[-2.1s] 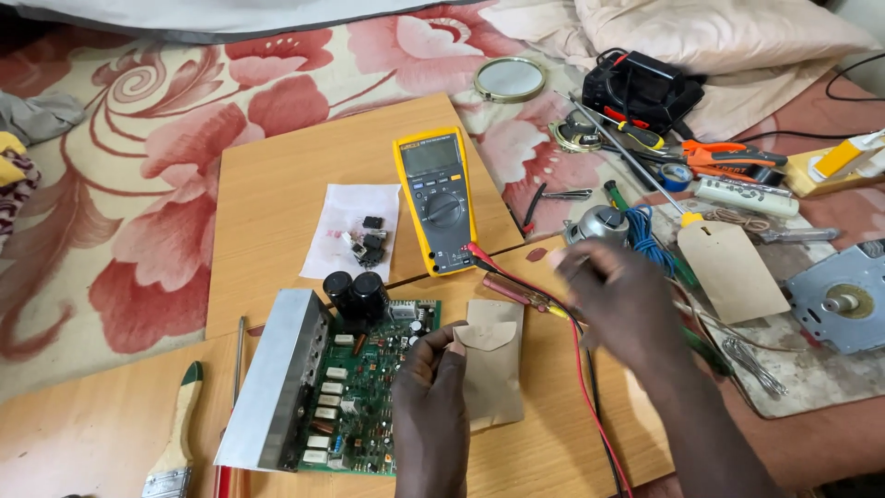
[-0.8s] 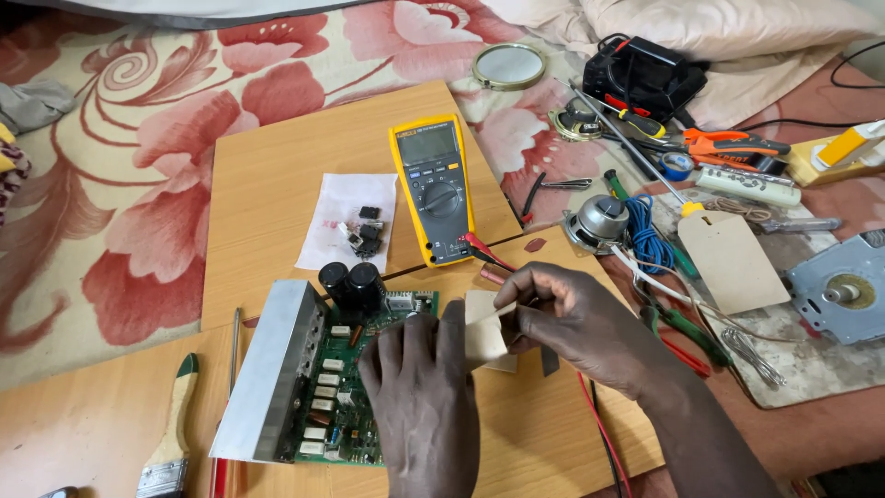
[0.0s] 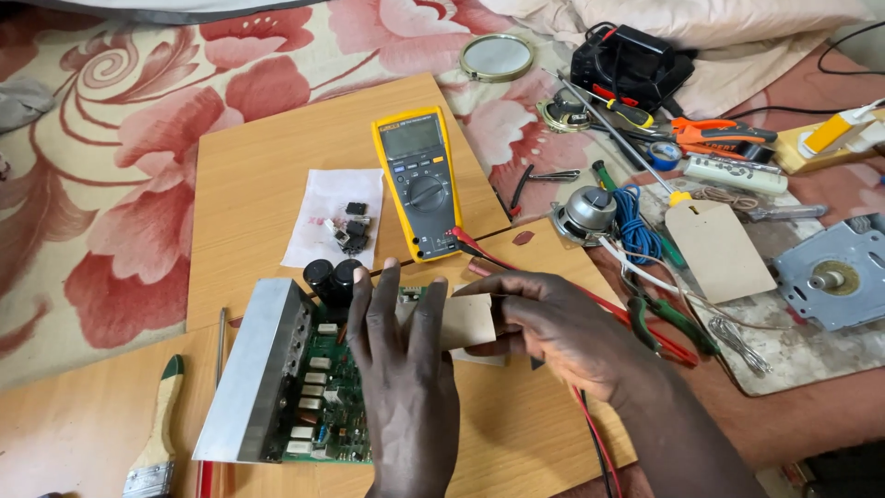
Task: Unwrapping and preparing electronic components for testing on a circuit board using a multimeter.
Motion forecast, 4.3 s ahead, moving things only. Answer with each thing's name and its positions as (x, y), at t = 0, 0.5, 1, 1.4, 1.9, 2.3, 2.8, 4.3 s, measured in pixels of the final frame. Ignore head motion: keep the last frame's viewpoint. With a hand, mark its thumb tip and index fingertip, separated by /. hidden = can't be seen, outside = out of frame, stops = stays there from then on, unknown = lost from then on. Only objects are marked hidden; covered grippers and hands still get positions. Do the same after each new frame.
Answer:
small brown paper envelope: (456, 322) (421, 312) (408, 335) (405, 334) (410, 337) (413, 338) (465, 312) (464, 307)
left hand: (420, 340)/(439, 286) (386, 310)/(391, 269) (356, 304)/(373, 300) (370, 296)/(391, 290) (373, 295)/(394, 293) (375, 297)/(396, 296) (427, 300)/(376, 282) (450, 315)/(469, 296)
right hand: (483, 304)/(458, 297) (476, 323)/(449, 301) (483, 333)/(459, 320) (473, 367)/(438, 333) (477, 339)/(456, 332) (466, 351)/(454, 343) (502, 318)/(487, 317) (516, 328)/(517, 315)

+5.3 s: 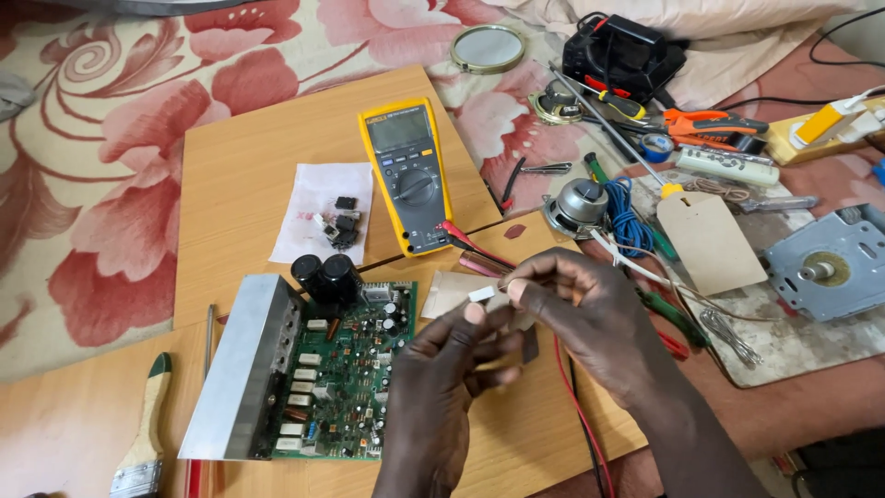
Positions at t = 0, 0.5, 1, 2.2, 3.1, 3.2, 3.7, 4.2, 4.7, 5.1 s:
white ceramic resistor: (481, 293) (441, 307) (439, 308) (443, 311) (440, 312) (442, 314) (445, 317) (433, 309) (398, 297) (387, 298)
left hand: (483, 310)/(504, 305) (434, 304)/(428, 303) (430, 303)/(425, 308) (431, 313)/(437, 307) (432, 315)/(436, 304) (439, 319)/(446, 306) (443, 318)/(455, 311) (432, 313)/(442, 302) (387, 298)/(394, 297) (376, 299)/(381, 298)
right hand: (515, 295)/(510, 289) (451, 330)/(457, 324) (453, 321)/(444, 314) (455, 338)/(437, 293) (451, 317)/(437, 295) (456, 315)/(444, 300) (455, 313)/(452, 309) (441, 308)/(442, 303) (411, 201)/(396, 179) (421, 200)/(410, 196)

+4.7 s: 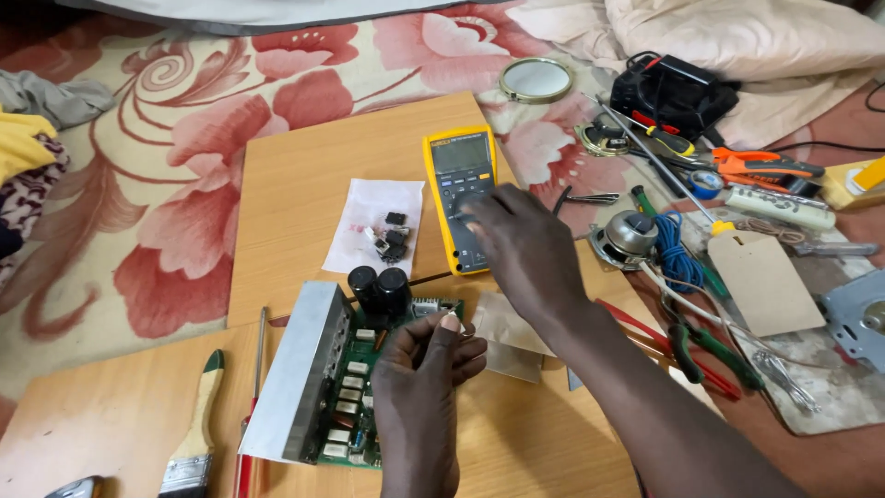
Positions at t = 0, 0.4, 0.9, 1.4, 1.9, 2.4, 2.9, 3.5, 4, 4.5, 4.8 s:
white ceramic resistor: (454, 318) (442, 318) (440, 318) (442, 320) (493, 350) (508, 357) (493, 354) (494, 361) stops
red multimeter probe with lead: hidden hidden hidden hidden (610, 413) (610, 413) (602, 400) (579, 389) (618, 378) (594, 402) (604, 398)
black multimeter probe with lead: hidden hidden hidden hidden (625, 456) (625, 456) (625, 456) (598, 435) (627, 410) (607, 466) (609, 465)
left hand: (448, 319)/(452, 318) (439, 319)/(441, 318) (437, 319)/(440, 318) (441, 322)/(446, 321) (488, 343)/(494, 346) (509, 362)/(508, 362) (532, 373)/(523, 401) (619, 437)/(581, 442) (629, 427)/(637, 459) (549, 371)/(591, 383) (551, 399)/(564, 373)
right hand: (474, 227)/(462, 205) (477, 226)/(469, 221) (461, 207)/(466, 205) (461, 210)/(470, 214) (603, 274)/(598, 277) (592, 393)/(629, 381) (580, 367)/(613, 350) (574, 348)/(582, 327) (596, 288)/(597, 287) (554, 389)/(523, 349) (543, 351)/(526, 346)

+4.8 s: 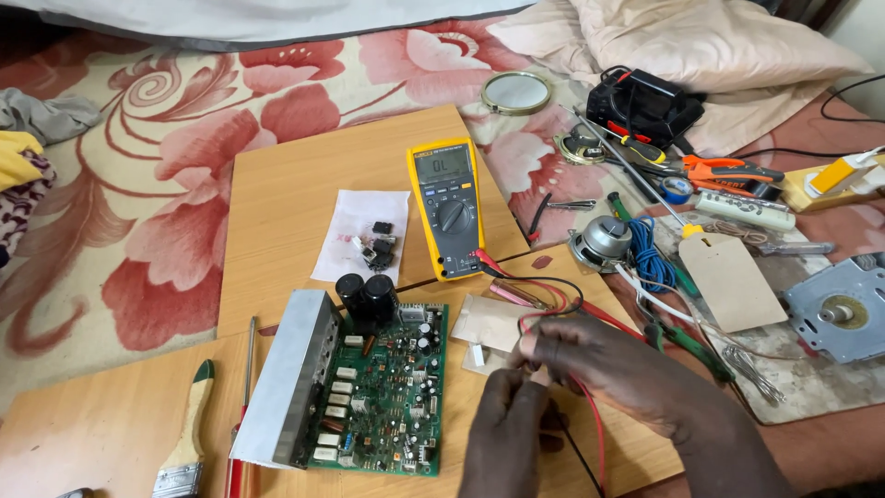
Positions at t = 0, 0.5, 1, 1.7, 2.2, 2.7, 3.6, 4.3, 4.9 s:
white ceramic resistor: (477, 356) (477, 356) (477, 356) hidden hidden hidden hidden (487, 335) (479, 325)
red multimeter probe with lead: (581, 385) (585, 371) (529, 336) (505, 375) (479, 306) (459, 310) (558, 315) (512, 307) (513, 289)
black multimeter probe with lead: (560, 422) (597, 363) (547, 319) (499, 379) (474, 295) (452, 304) (580, 288) (552, 298) (551, 284)
left hand: (534, 390)/(547, 366) (555, 405)/(583, 434) (520, 363)/(539, 409) (505, 345)/(525, 386) (467, 321)/(511, 338) (441, 310)/(466, 373) (476, 341)/(470, 348) (475, 345)/(481, 337) (470, 328)/(469, 316)
right hand: (524, 344)/(510, 341) (605, 242)/(641, 242) (545, 297)/(538, 310) (513, 340)/(506, 358) (617, 222)/(629, 216) (497, 291)/(503, 275) (531, 270)/(508, 297) (496, 330)/(496, 329) (490, 311)/(494, 320)

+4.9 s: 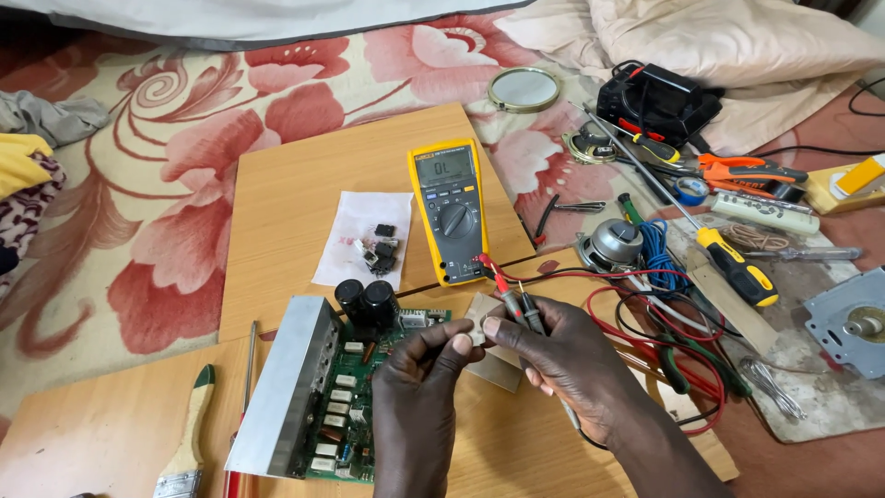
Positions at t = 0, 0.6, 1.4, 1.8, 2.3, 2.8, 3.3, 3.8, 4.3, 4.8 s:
white ceramic resistor: (476, 335) (465, 329) (447, 330) (449, 335) (444, 341) (447, 325) stops
red multimeter probe with lead: (510, 300) (504, 302) (492, 314) (474, 332) (478, 334) (482, 330) (472, 331) (472, 331) (470, 321) (462, 318)
black multimeter probe with lead: (532, 315) (527, 316) (512, 316) (490, 335) (500, 321) (518, 326) stops
left hand: (467, 337)/(468, 324) (468, 336)/(459, 322) (446, 333)/(442, 317) (444, 328)/(450, 320) (431, 326)/(435, 327) (466, 338)/(443, 303) (447, 335)/(441, 308) (450, 332)/(448, 310) (445, 330)/(448, 309) (443, 331)/(442, 310)
right hand: (488, 320)/(493, 329) (484, 326)/(505, 343) (493, 327)/(484, 311) (483, 347)/(483, 350) (495, 325)/(477, 301) (494, 341)/(483, 339) (480, 341)/(479, 339) (472, 338)/(480, 334) (487, 337)/(480, 328) (490, 338)/(474, 322)

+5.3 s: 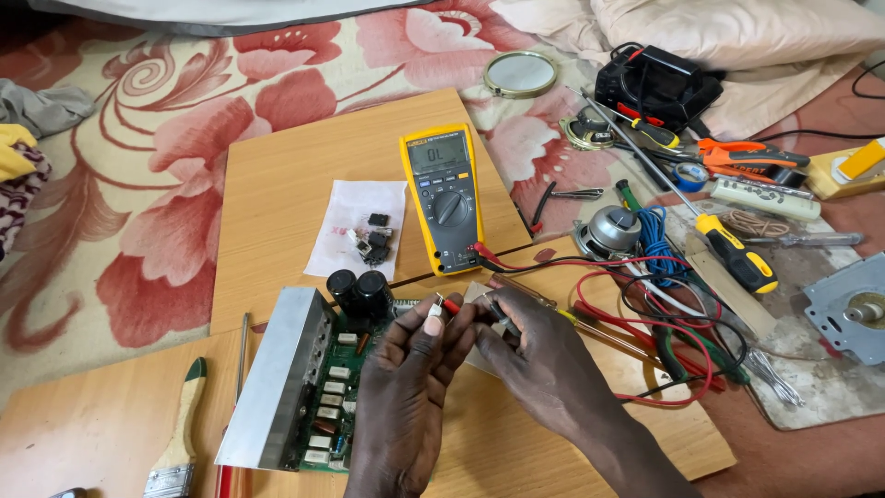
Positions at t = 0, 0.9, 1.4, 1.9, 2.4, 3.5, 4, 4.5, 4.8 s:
white ceramic resistor: (434, 313) (435, 313) (436, 313) (436, 311) (445, 318) (472, 331) (469, 336) (464, 409) (448, 407)
red multimeter probe with lead: (454, 308) (451, 312) (450, 314) (451, 313) (468, 328) (523, 408) stops
black multimeter probe with lead: (503, 321) (477, 319) (474, 321) (480, 323) (494, 319) (521, 323) (519, 324) (502, 378) (523, 315)
left hand: (435, 320)/(435, 299) (438, 324)/(436, 301) (438, 323)/(439, 302) (437, 323)/(436, 301) (448, 324)/(450, 307) (466, 335)/(494, 334) (467, 340)/(481, 343) (415, 333)/(426, 335) (405, 331)/(406, 334)
right hand: (485, 329)/(473, 309) (466, 325)/(470, 318) (466, 324)/(470, 319) (465, 323)/(470, 315) (479, 317)/(467, 292) (469, 334)/(477, 339) (470, 335)/(472, 342) (463, 397)/(468, 402) (501, 321)/(497, 300)

